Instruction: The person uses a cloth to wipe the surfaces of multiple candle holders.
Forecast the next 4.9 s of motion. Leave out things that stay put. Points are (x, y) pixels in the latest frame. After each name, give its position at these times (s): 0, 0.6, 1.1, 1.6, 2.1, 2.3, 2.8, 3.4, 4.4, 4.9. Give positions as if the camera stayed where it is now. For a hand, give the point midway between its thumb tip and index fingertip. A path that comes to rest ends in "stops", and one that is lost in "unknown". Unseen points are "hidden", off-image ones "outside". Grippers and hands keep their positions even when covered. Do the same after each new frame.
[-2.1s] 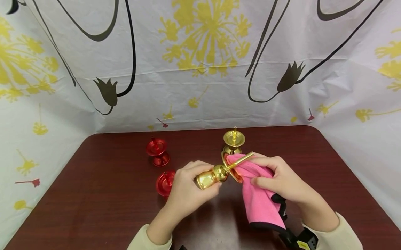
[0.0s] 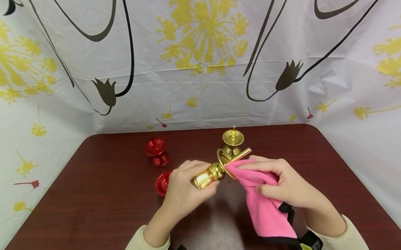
gold candle holder: (217, 171) (221, 176) (227, 182) (231, 195) (224, 182) (221, 177) (218, 172) (216, 171) (218, 168) (216, 165)
pink cloth with black trim: (266, 203) (272, 196) (275, 195) (272, 199) (269, 196) (268, 197) (262, 197) (255, 194) (248, 189) (242, 183)
left hand: (220, 176) (224, 181) (230, 187) (234, 202) (228, 187) (226, 183) (221, 181) (219, 183) (223, 183) (222, 179)
right hand: (252, 179) (255, 179) (260, 181) (257, 185) (256, 180) (253, 176) (250, 173) (243, 168) stops

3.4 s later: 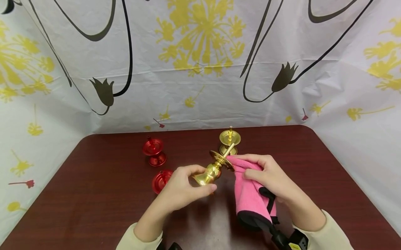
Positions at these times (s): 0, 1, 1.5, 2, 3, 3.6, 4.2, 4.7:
gold candle holder: (214, 170) (215, 167) (214, 164) (211, 163) (209, 160) (211, 161) (208, 159) (207, 157)
pink cloth with black trim: (252, 192) (245, 187) (239, 181) (236, 188) (239, 189) (231, 192) (232, 190) (231, 189)
left hand: (217, 181) (220, 181) (219, 177) (218, 176) (213, 171) (215, 173) (213, 171) (212, 170)
right hand: (239, 166) (243, 161) (240, 163) (233, 170) (233, 168) stops

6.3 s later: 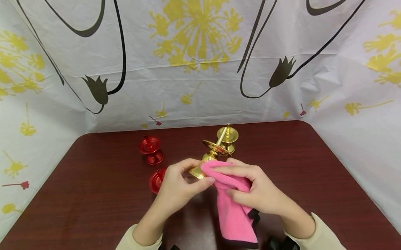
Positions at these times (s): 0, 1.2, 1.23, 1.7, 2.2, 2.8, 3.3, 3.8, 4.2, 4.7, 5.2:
gold candle holder: (209, 158) (204, 153) (204, 153) (207, 155) (208, 155) (206, 154) (202, 151) (211, 155) (208, 157) (210, 154) (208, 157)
pink cloth with black trim: (233, 200) (236, 193) (236, 193) (232, 186) (228, 194) (226, 196) (227, 197) (225, 199) (226, 191) (225, 194) (232, 189)
left hand: (215, 174) (208, 167) (208, 167) (211, 169) (211, 169) (210, 167) (206, 164) (215, 171) (215, 170) (213, 170) (216, 172)
right hand: (223, 183) (229, 177) (228, 176) (228, 165) (223, 170) (222, 170) (221, 175) (222, 179) (226, 171) (223, 179) (229, 175)

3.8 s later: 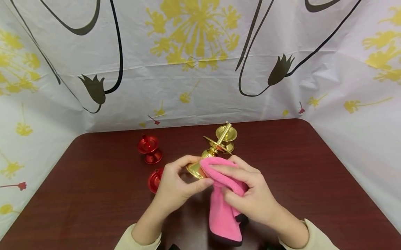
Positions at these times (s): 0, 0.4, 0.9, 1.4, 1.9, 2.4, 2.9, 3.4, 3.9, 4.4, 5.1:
gold candle holder: (209, 154) (207, 157) (209, 153) (206, 157) (205, 163) (200, 162) (200, 162) (204, 160) (206, 160) (203, 154) (207, 159)
pink cloth with black trim: (224, 199) (224, 190) (223, 193) (230, 189) (229, 186) (222, 183) (221, 180) (228, 183) (229, 185) (225, 187) (222, 186)
right hand: (220, 179) (224, 170) (221, 179) (228, 174) (223, 172) (215, 166) (213, 159) (223, 167) (229, 173) (227, 173) (218, 174)

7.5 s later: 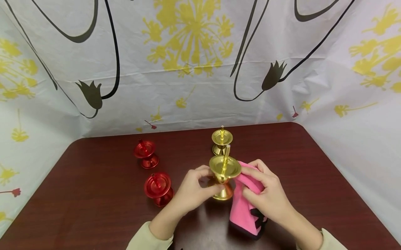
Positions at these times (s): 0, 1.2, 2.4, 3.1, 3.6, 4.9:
gold candle holder: (223, 177) (230, 184) (232, 194) stops
pink cloth with black trim: (246, 199) (277, 180) (280, 159) (276, 148) (272, 147) (256, 159)
left hand: (229, 183) (231, 189) (223, 182) (219, 148) (222, 140) (225, 148)
right hand: (243, 180) (274, 162) (284, 139) (282, 128) (278, 129) (256, 138)

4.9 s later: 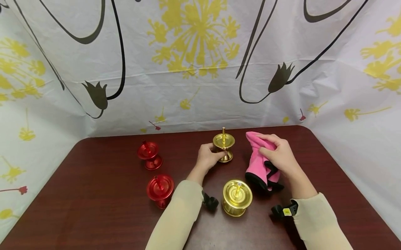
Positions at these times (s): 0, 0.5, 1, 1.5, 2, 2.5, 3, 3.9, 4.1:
gold candle holder: (224, 147) (224, 147) (223, 148) (221, 157) (214, 163) (214, 168) (214, 166) (214, 171) (217, 172)
pink cloth with black trim: (261, 163) (257, 163) (257, 161) (265, 173) (258, 182) (251, 174) (249, 175) (261, 183) (258, 180)
left hand: (229, 151) (230, 150) (229, 150) (228, 160) (221, 165) (222, 171) (221, 170) (222, 175) (224, 176)
right hand: (261, 142) (256, 143) (253, 147) (253, 159) (245, 167) (251, 158) (251, 158) (251, 171) (250, 168)

